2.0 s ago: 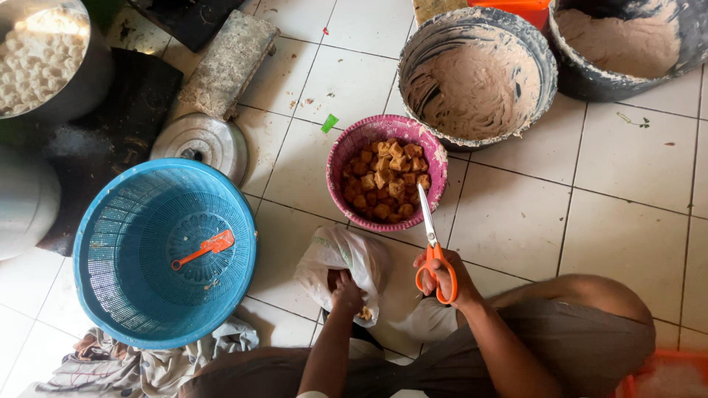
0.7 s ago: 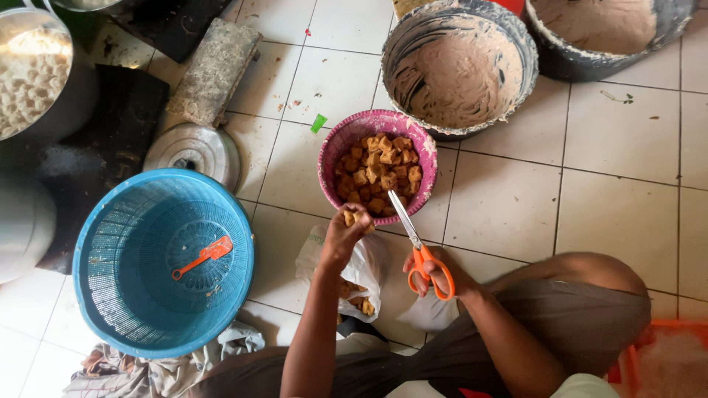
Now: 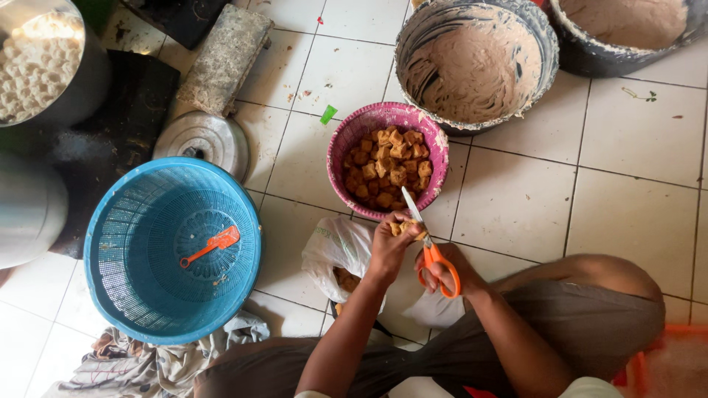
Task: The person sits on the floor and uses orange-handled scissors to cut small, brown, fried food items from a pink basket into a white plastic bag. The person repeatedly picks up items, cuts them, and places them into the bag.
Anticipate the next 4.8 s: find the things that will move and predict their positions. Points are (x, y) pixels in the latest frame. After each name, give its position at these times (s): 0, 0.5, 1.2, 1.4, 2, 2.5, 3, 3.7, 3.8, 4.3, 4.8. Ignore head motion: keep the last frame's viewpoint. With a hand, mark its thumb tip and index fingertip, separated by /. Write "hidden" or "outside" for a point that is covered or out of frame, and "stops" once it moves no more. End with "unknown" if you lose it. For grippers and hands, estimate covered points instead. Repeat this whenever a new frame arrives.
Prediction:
orange-handled scissors: (427, 241) (426, 244) (430, 243) (444, 227) (432, 231) (433, 232) (431, 237) (425, 261) (426, 259) (429, 251) (439, 228)
fried tofu cube: (395, 229) (376, 187) (403, 214) (379, 164) hidden hidden hidden hidden hidden hidden hidden
fried tofu cube: hidden hidden hidden hidden hidden hidden (369, 239) (379, 198) (380, 200) (394, 210) (403, 197)
fried tofu cube: hidden hidden hidden hidden hidden hidden hidden (375, 232) (377, 233) (393, 241) (398, 225)
left hand: (416, 223)/(413, 221) (377, 193)/(380, 180) (410, 220)/(411, 210) (365, 189)/(341, 168) (363, 293)/(355, 276) (359, 297)/(358, 282) (362, 248)/(369, 238) (371, 204)/(378, 201) (371, 202)/(377, 200) (389, 211)/(397, 211) (397, 201)/(404, 199)
right hand: (435, 266)/(418, 268) (452, 266)/(415, 275) (445, 270)/(421, 274) (455, 251)/(429, 255) (436, 251)/(423, 259) (441, 252)/(422, 260) (439, 258)/(420, 264) (452, 276)/(413, 291) (453, 275)/(414, 290) (456, 268)/(417, 282) (436, 250)/(427, 256)

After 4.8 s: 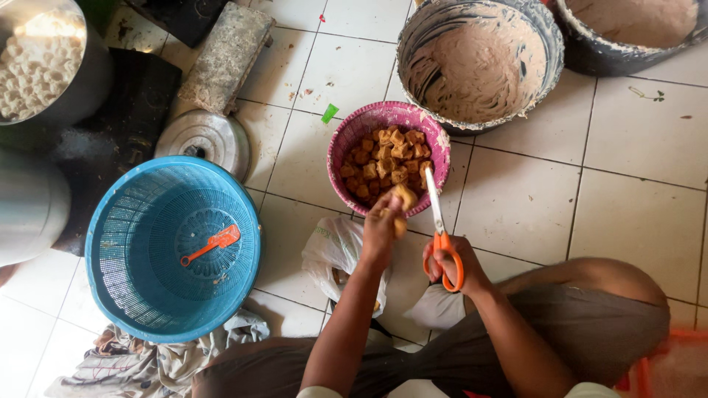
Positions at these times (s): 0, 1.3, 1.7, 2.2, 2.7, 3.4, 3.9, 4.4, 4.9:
orange-handled scissors: (440, 229) (434, 240) (438, 234) (422, 258) (431, 252) (440, 229) (448, 228) (430, 244) (436, 244)
fried tofu cube: (399, 226) (417, 214) hidden hidden hidden hidden hidden hidden hidden
fried tofu cube: hidden (396, 225) (385, 198) (376, 201) (412, 219) hidden hidden hidden hidden
fried tofu cube: hidden hidden hidden hidden hidden hidden hidden (368, 189) (415, 211)
left hand: (399, 201)/(406, 199) (419, 217)/(419, 216) (382, 176)/(392, 167) (367, 198)/(372, 178) (410, 218)/(409, 192) (372, 279)/(358, 265) (378, 295)/(368, 282) (362, 186)/(379, 177) (415, 211)/(423, 202)
right hand: (437, 251)/(428, 257) (437, 265)/(422, 264) (443, 257)/(423, 257) (450, 275)/(407, 284) (443, 279)/(418, 277) (449, 254)/(430, 252) (451, 253)/(433, 254) (457, 268)/(415, 271) (465, 267)/(419, 273)

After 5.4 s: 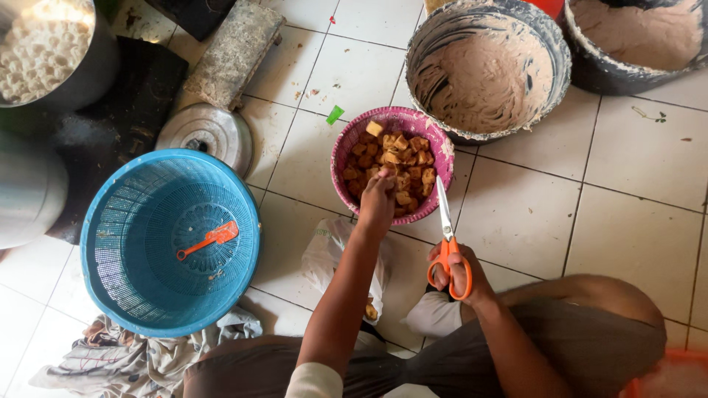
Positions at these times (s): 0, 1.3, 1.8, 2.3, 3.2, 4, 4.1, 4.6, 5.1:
orange-handled scissors: (448, 233) (464, 229) (472, 226) (468, 227) (438, 259) (456, 234) (453, 230) (451, 231) (424, 256)
left hand: (390, 179)/(392, 171) (363, 217)/(354, 217) (361, 274)/(356, 265) (367, 283)/(357, 281) (405, 207)/(416, 205) (359, 275)/(355, 266) (360, 284)/(358, 271) (348, 276)/(341, 251) (380, 201)/(380, 182)
right hand: (455, 256)/(433, 259) (458, 250)/(447, 255) (470, 242)/(455, 249) (477, 249)/(448, 250) (467, 280)/(419, 284) (463, 255)/(442, 255) (456, 252)/(439, 256) (453, 252)/(436, 256) (451, 281)/(409, 284)

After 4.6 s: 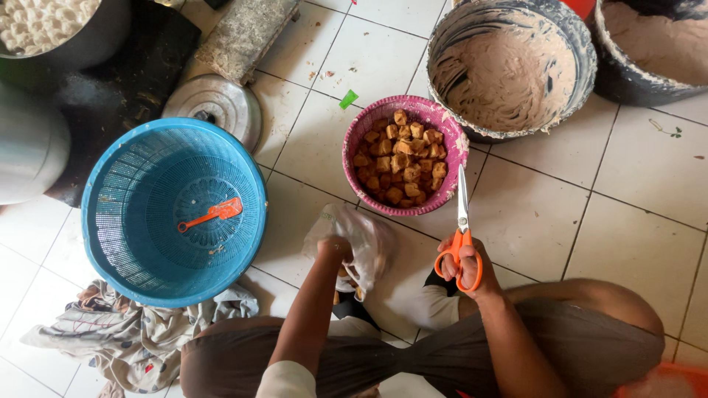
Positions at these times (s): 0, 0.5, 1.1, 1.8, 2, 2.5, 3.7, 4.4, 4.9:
orange-handled scissors: (462, 226) (435, 248) (461, 225) (460, 223) (461, 224) (459, 229) (433, 250) (438, 246) (445, 238)
fried tofu cube: hidden (395, 185) (433, 175) hidden hidden hidden hidden hidden hidden
fried tofu cube: hidden hidden hidden hidden hidden hidden (396, 180) (422, 214) hidden
left hand: (350, 262)/(345, 236) (395, 189)/(397, 169) (435, 182)/(431, 160) (356, 260)/(350, 254) (365, 273)/(361, 268) (373, 267)/(369, 258) (386, 176)/(399, 182) (419, 207)/(429, 207) (341, 273)/(338, 256)
right hand: (463, 246)/(444, 249) (462, 275)/(417, 274) (463, 246)/(443, 247) (461, 242)/(442, 247) (461, 243)/(441, 247) (465, 253)/(441, 253) (447, 277)/(415, 275) (438, 272)/(423, 268) (443, 261)/(427, 259)

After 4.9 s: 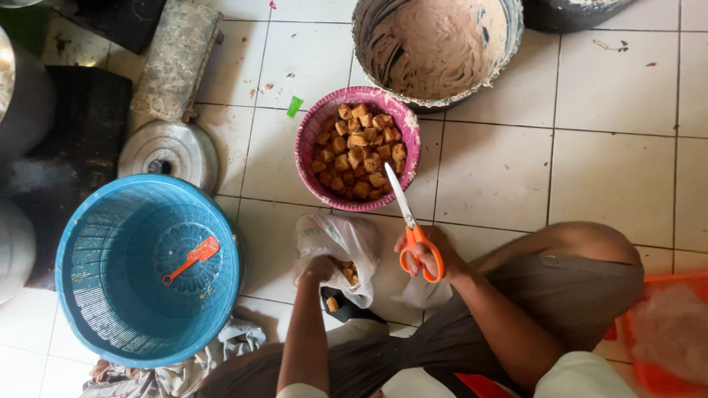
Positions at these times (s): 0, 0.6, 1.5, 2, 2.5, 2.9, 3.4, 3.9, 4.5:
orange-handled scissors: (412, 224) (410, 225) (407, 250) (411, 237) (411, 232) (415, 235) (436, 209) (431, 213) (417, 234)
white plastic bag: (337, 252) (337, 252) (322, 256) (322, 256) (322, 256) (322, 256) (339, 252) (339, 253) (318, 262)
fried tofu cube: hidden hidden (355, 197) (391, 210) hidden hidden hidden hidden hidden
fried tofu cube: hidden hidden hidden hidden (363, 168) (391, 205) hidden hidden hidden
left hand: (335, 279)/(328, 263) (355, 284)/(348, 274) (340, 187)/(353, 189) (379, 203)/(386, 208) (355, 174)/(360, 157) (392, 208)/(389, 190) (349, 247)/(343, 249) (360, 266)/(353, 263) (368, 170)/(367, 157)
right hand: (414, 248)/(402, 249) (412, 248)/(401, 252) (439, 266)/(399, 282) (424, 263)/(404, 263) (435, 255)/(402, 262) (436, 259)/(405, 267) (442, 230)/(425, 239) (435, 234)/(423, 239) (446, 252)/(406, 263)

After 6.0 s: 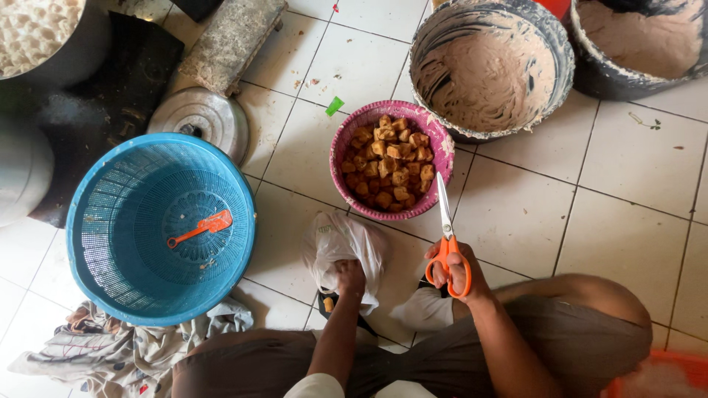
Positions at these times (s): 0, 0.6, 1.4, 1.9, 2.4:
fried tofu cube: hidden (392, 197) (413, 200) hidden hidden
left hand: (360, 273)/(356, 258) (391, 197)/(400, 195) (416, 202)/(419, 197) (361, 264)/(352, 251) (362, 263)/(356, 255)

